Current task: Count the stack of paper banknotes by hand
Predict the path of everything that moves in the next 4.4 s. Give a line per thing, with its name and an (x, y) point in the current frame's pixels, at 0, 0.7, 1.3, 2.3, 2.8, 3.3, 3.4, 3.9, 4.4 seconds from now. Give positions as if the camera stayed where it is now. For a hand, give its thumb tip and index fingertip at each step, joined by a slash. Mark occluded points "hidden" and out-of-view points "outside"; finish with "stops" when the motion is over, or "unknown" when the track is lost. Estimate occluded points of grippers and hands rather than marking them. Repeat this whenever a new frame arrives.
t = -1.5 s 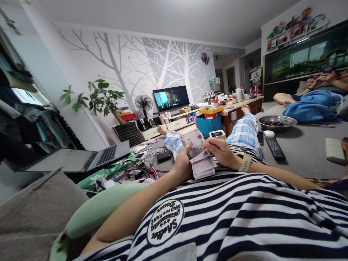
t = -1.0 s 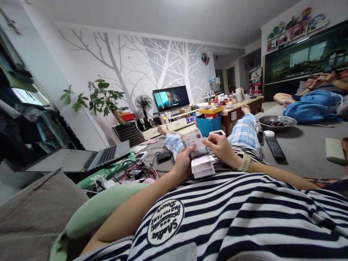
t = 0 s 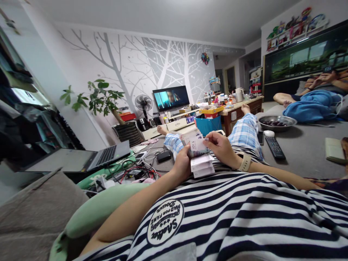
right hand: (204, 142)/(206, 143) (204, 146)/(204, 145) (207, 142)/(208, 153) (203, 141)/(208, 146) (204, 141)/(206, 146) (205, 138)/(209, 145) (205, 138)/(209, 144) (203, 142)/(205, 147) (202, 151)/(201, 154)

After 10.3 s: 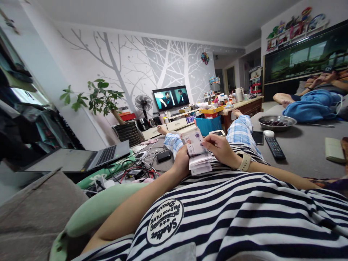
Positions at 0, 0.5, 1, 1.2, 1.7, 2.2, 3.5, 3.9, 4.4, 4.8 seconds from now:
right hand: (202, 142)/(205, 146) (202, 145)/(204, 148) (203, 143)/(205, 150) (204, 144)/(205, 155) (202, 140)/(210, 147) (203, 141)/(208, 146) (202, 144)/(206, 148) stops

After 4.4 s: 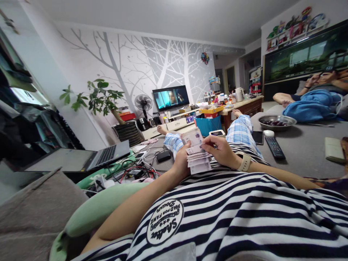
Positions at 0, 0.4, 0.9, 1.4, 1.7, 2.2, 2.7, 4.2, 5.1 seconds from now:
left hand: (194, 139)/(199, 137) (193, 139)/(196, 136) (192, 141)/(196, 138) (196, 145)/(196, 143) (194, 143)/(196, 141) (191, 139)/(197, 136) (194, 138)/(198, 136) (191, 140)/(196, 137) (195, 143)/(197, 142)
right hand: (202, 146)/(202, 147) (202, 145)/(203, 149) (201, 144)/(207, 151) (202, 140)/(209, 146) (202, 140)/(207, 145) (202, 143)/(207, 146) (199, 145)/(204, 147) (200, 148)/(204, 151) (202, 141)/(211, 147)

